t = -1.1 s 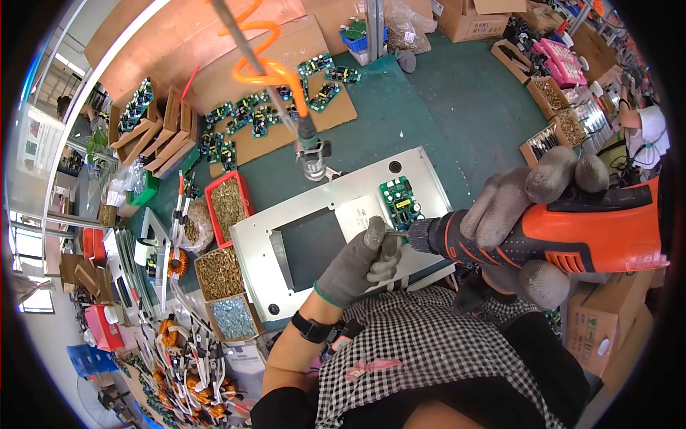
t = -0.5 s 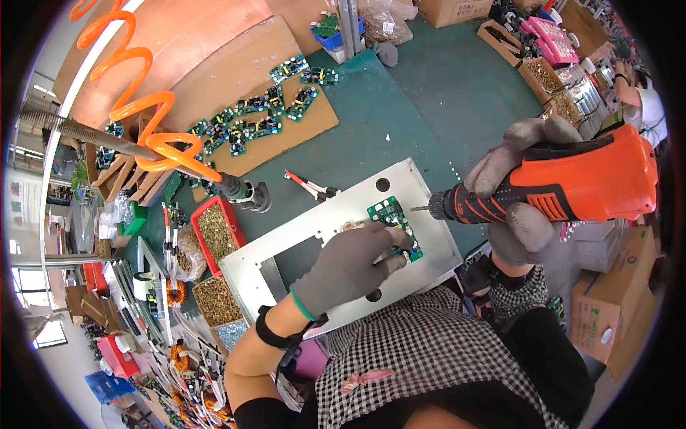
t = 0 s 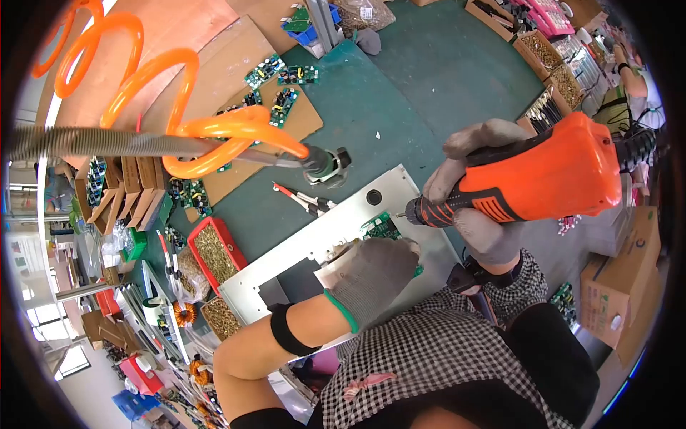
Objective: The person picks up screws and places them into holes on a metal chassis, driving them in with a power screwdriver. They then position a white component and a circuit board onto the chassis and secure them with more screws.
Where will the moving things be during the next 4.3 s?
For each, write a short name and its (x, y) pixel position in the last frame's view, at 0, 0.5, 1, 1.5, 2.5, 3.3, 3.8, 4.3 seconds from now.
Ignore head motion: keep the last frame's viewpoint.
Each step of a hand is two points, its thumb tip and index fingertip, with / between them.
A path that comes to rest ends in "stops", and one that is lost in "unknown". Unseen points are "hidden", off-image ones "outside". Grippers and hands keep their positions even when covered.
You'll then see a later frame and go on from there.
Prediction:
orange and black power screwdriver: (525, 180) (520, 175) (485, 188) (545, 328) outside (469, 355) (455, 329) (451, 335)
left hand: (392, 271)/(397, 255) (399, 271)/(399, 261) (401, 270)/(403, 262) (347, 305)/(375, 276) (339, 328)/(360, 303) (318, 307)/(345, 299) (385, 317)/(391, 307) (385, 309)/(393, 306)
right hand: (454, 215)/(481, 120) (444, 207)/(458, 130) (412, 220)/(406, 183) (488, 347)/(565, 205) outside (408, 351)/(435, 329) (395, 327)/(403, 312) (390, 337)/(388, 312)

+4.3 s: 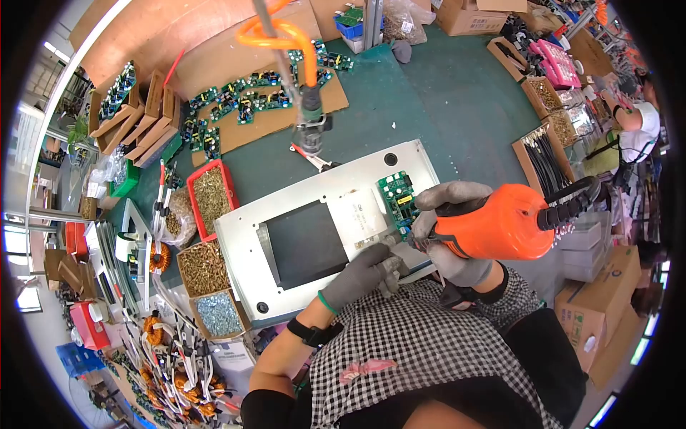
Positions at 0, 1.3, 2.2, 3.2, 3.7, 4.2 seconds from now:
orange and black power screwdriver: (491, 226) (524, 259) (536, 230) (514, 216) (513, 221) (534, 258)
left hand: (396, 258)/(400, 262) (380, 240)/(394, 261) (388, 242)/(397, 261) (385, 240)/(396, 247) (383, 238)/(394, 247) (378, 243)/(396, 251)
right hand: (426, 243)/(434, 197) (482, 299)/(519, 206) (487, 243)/(532, 186) (457, 225)/(493, 181) (461, 230)/(488, 188) (477, 264)/(533, 204)

